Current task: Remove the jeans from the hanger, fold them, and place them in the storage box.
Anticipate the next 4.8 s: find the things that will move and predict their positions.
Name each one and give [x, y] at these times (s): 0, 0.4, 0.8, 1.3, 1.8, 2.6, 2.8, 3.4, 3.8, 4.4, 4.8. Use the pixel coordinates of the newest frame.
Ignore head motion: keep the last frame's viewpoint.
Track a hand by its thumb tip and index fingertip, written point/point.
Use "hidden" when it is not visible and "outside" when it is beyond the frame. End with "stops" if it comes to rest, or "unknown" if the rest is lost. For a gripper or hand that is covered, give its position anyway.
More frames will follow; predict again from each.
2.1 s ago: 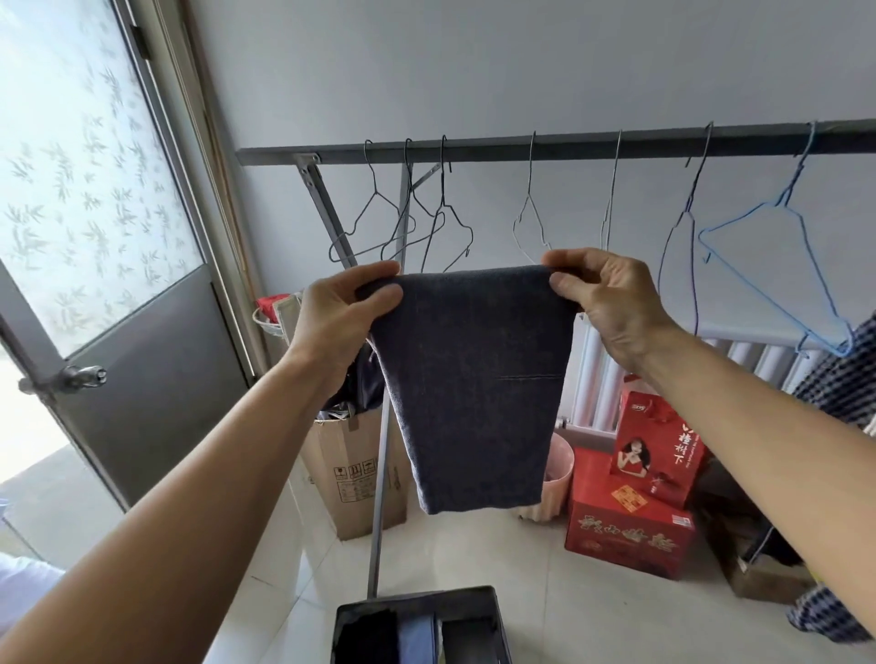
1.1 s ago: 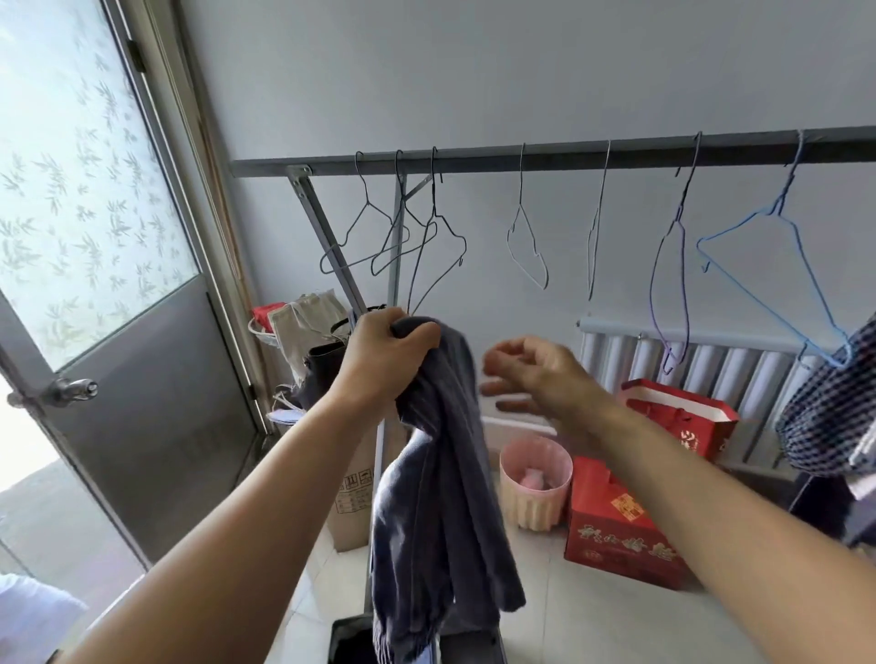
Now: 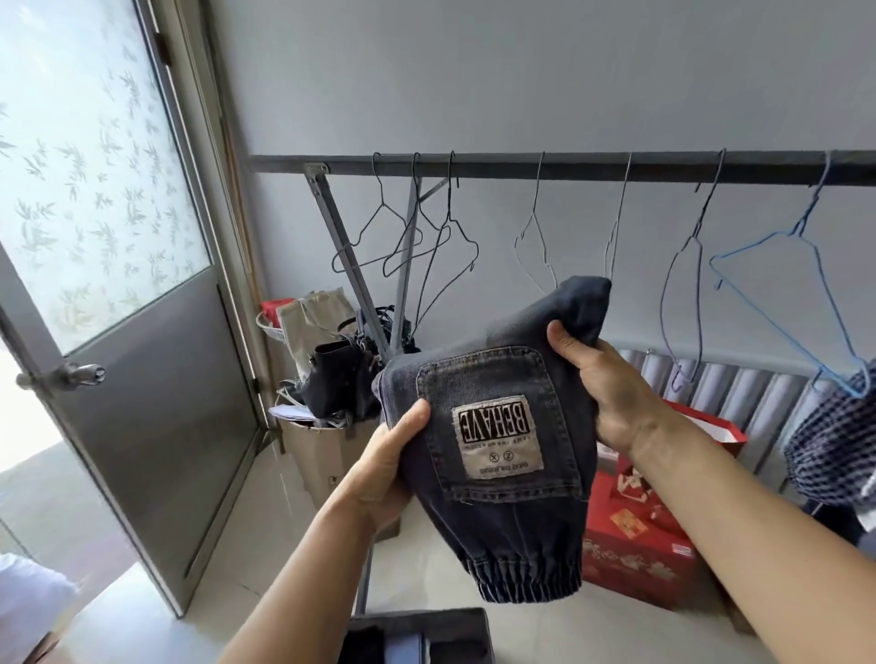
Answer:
dark denim jeans: [502, 438] [491, 475] [491, 441] [497, 443] [492, 414] [480, 427] [506, 446] [448, 537] [374, 530] [357, 539] [376, 609]
left hand: [444, 409]/[458, 408] [449, 375]/[444, 392] [448, 374]/[416, 348] [457, 427]/[446, 354] [447, 392]/[415, 343] [447, 409]/[468, 414] [455, 423]/[480, 429] [413, 452]/[376, 487] [347, 462]/[339, 504] [362, 533]/[322, 543] [378, 611]/[337, 611]
right hand: [544, 323]/[523, 336] [532, 375]/[538, 397] [529, 413]/[543, 360] [530, 427]/[539, 370] [525, 385]/[545, 363] [505, 397]/[537, 368] [535, 390]/[513, 416] [460, 450]/[466, 484] [417, 484]/[413, 501] [370, 536]/[389, 526] [388, 611]/[404, 600]

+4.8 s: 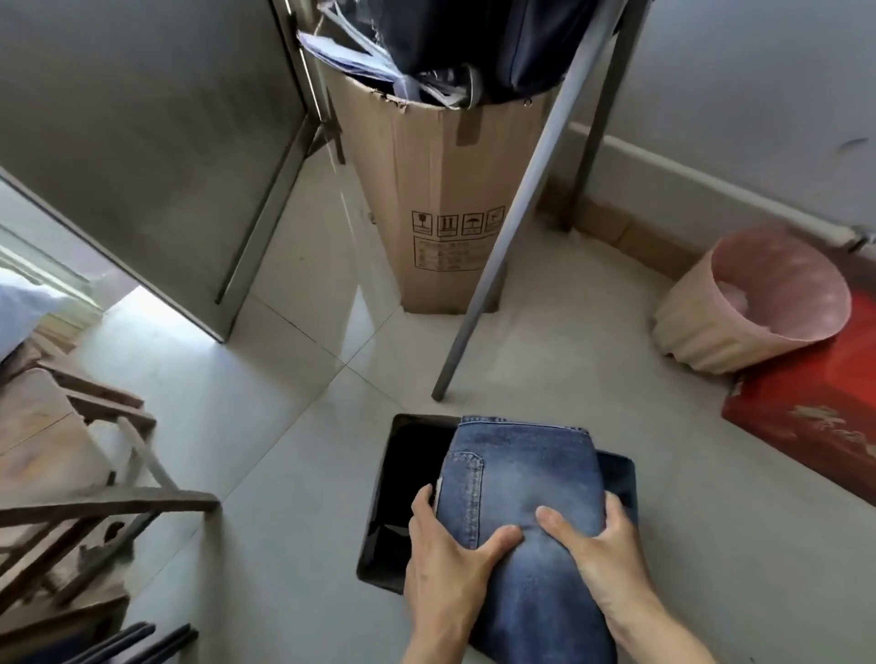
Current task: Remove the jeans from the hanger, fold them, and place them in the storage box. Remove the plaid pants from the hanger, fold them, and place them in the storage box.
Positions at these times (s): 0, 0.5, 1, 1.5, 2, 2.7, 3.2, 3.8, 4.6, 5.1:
dark denim jeans: [527, 534] [487, 553] [458, 505] [431, 488] [441, 504] [441, 504] [441, 504] hidden hidden hidden
left hand: [523, 523]/[431, 475] [485, 561]/[422, 524] [451, 506]/[396, 473] [436, 494]/[409, 452] [449, 492]/[420, 465] [552, 425]/[532, 427] unknown
right hand: [534, 512]/[565, 494] [495, 554]/[514, 542] [465, 497]/[482, 482] [445, 473]/[463, 472] [468, 473]/[480, 479] [635, 400]/[605, 432] unknown

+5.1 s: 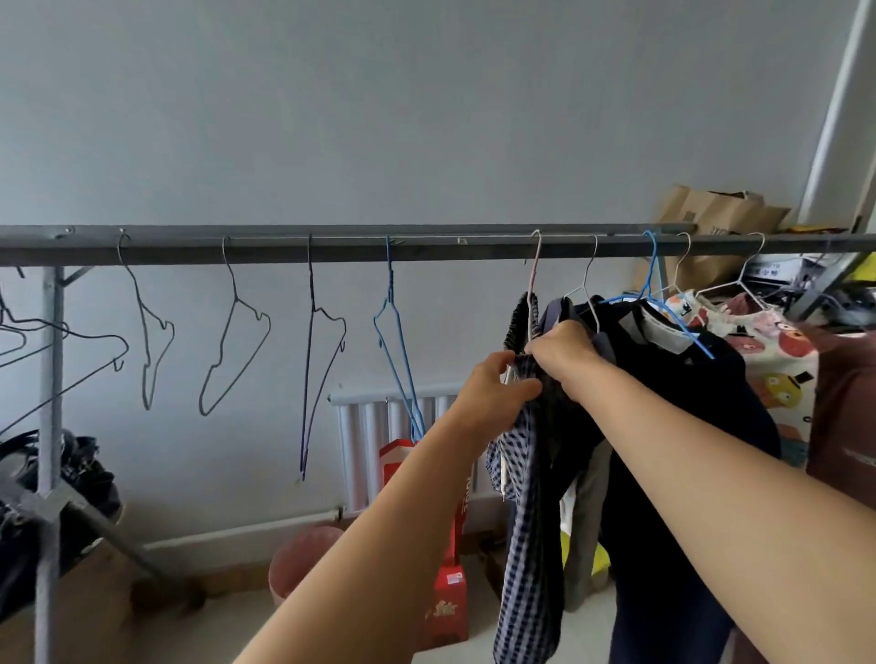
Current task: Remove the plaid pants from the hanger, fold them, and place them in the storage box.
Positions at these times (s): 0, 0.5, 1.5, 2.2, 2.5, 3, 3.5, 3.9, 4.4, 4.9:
plaid pants: [523, 493] [512, 479] [497, 575] [429, 537] [412, 547] [397, 551] [387, 576] [370, 546] [329, 537] [323, 554]
pink hanger: [531, 294] [556, 285] [509, 341] [454, 306] [443, 274] [448, 333] [324, 304] stops
left hand: [538, 380]/[514, 350] [559, 396]/[528, 351] [494, 475]/[486, 455] [439, 395]/[435, 398] [416, 396]/[412, 401] [392, 394]/[409, 395] [381, 364]/[385, 365] [347, 475]/[359, 440] [283, 396]/[246, 407] [238, 410]/[202, 396]
right hand: [532, 343]/[545, 337] [528, 347]/[525, 344] [530, 364]/[534, 344] [478, 286]/[475, 288] [479, 248]/[475, 248] [483, 344]/[476, 345] [350, 405]/[364, 377] [366, 344]/[376, 346] [408, 323]/[438, 338] [375, 388]/[381, 379]

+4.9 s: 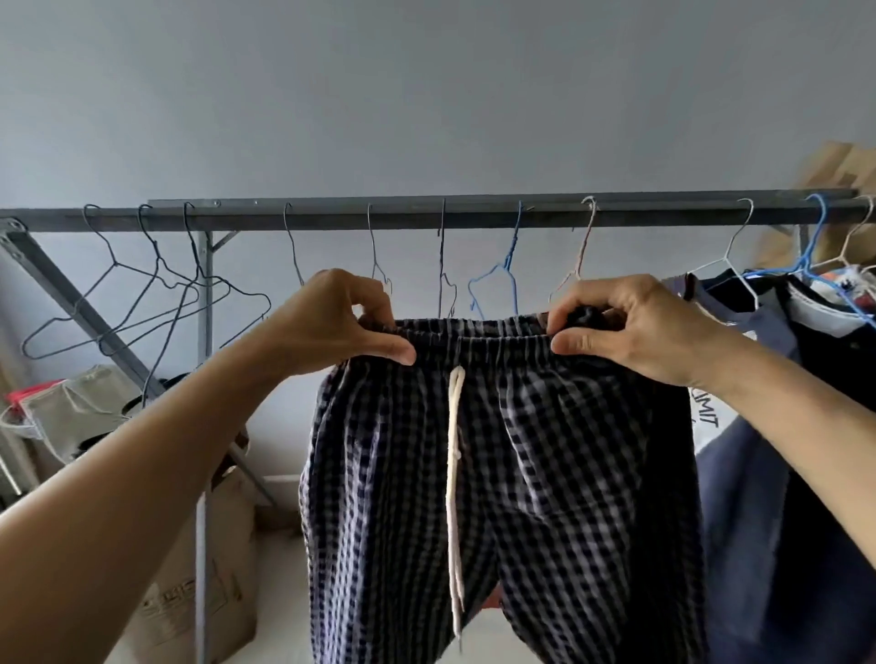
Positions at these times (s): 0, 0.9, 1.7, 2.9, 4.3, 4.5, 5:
plaid pants: [500, 486] [469, 493] [418, 515] [291, 540] [220, 549] [218, 533] [226, 552]
left hand: [423, 354]/[385, 342] [448, 378]/[425, 386] [410, 339]/[414, 342] [200, 337]/[252, 364] [73, 442]/[104, 435] [63, 461]/[25, 396] [69, 455]/[73, 450]
right hand: [550, 343]/[549, 336] [495, 319]/[530, 319] [408, 400]/[424, 346] [346, 404]/[319, 403] [283, 398]/[294, 404] [282, 381]/[290, 369] [310, 403]/[315, 422]

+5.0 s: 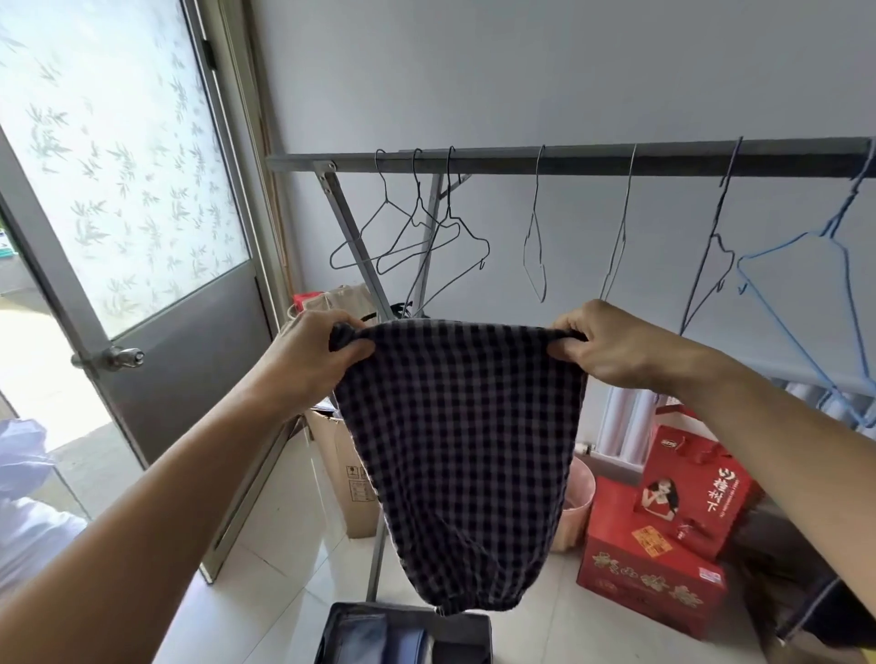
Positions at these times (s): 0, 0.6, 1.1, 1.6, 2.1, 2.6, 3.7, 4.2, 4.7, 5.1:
plaid pants: [465, 452] [470, 456] [460, 440] [451, 446] [463, 455] [456, 429] [376, 408] [349, 454] [330, 467] [367, 472]
left hand: [374, 341]/[377, 338] [319, 299]/[397, 326] [394, 366]/[419, 378] [379, 367]/[378, 377] [400, 426]/[411, 384] [387, 381]/[375, 378] [321, 379]/[384, 384] [262, 423]/[349, 414] [238, 438]/[340, 418] [316, 429]/[357, 422]
right hand: [549, 345]/[550, 364] [548, 278]/[515, 306] [595, 281]/[511, 321] [497, 366]/[532, 356] [520, 423]/[506, 378] [479, 376]/[500, 382] [381, 357]/[390, 355] [367, 368]/[374, 382] [356, 400]/[367, 404] [383, 393]/[393, 400]

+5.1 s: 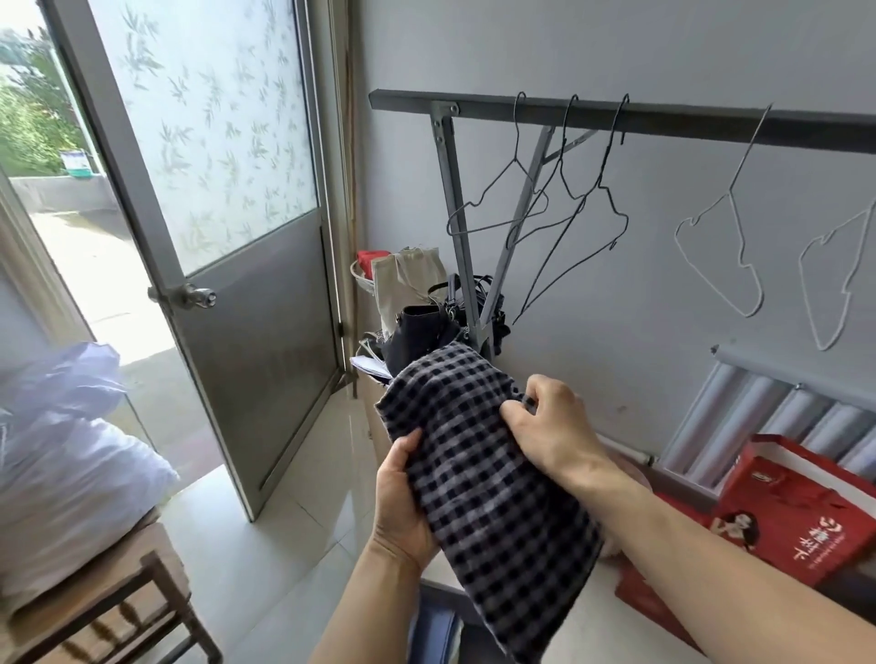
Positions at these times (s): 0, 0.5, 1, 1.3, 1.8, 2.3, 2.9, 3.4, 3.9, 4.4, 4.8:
plaid pants: [490, 493] [498, 507] [424, 510] [377, 466] [370, 479] [404, 547] [440, 647] [441, 644] [414, 629] [387, 622] [386, 633]
left hand: [433, 430]/[478, 428] [445, 412]/[472, 426] [367, 413]/[389, 439] [367, 446]/[365, 454] [352, 450]/[348, 461] [385, 552]/[386, 526] outside/[422, 628] [414, 662]/[424, 625] [382, 659]/[394, 615] [381, 637]/[362, 613] [386, 646]/[371, 606]
right hand: [511, 398]/[530, 411] [520, 430]/[491, 459] [432, 461]/[429, 458] [409, 419]/[395, 434] [386, 456]/[389, 458] [424, 540]/[424, 530] [457, 649]/[458, 634] [457, 646]/[461, 631] [430, 634]/[429, 616] [402, 629]/[419, 594] [387, 634]/[391, 592]

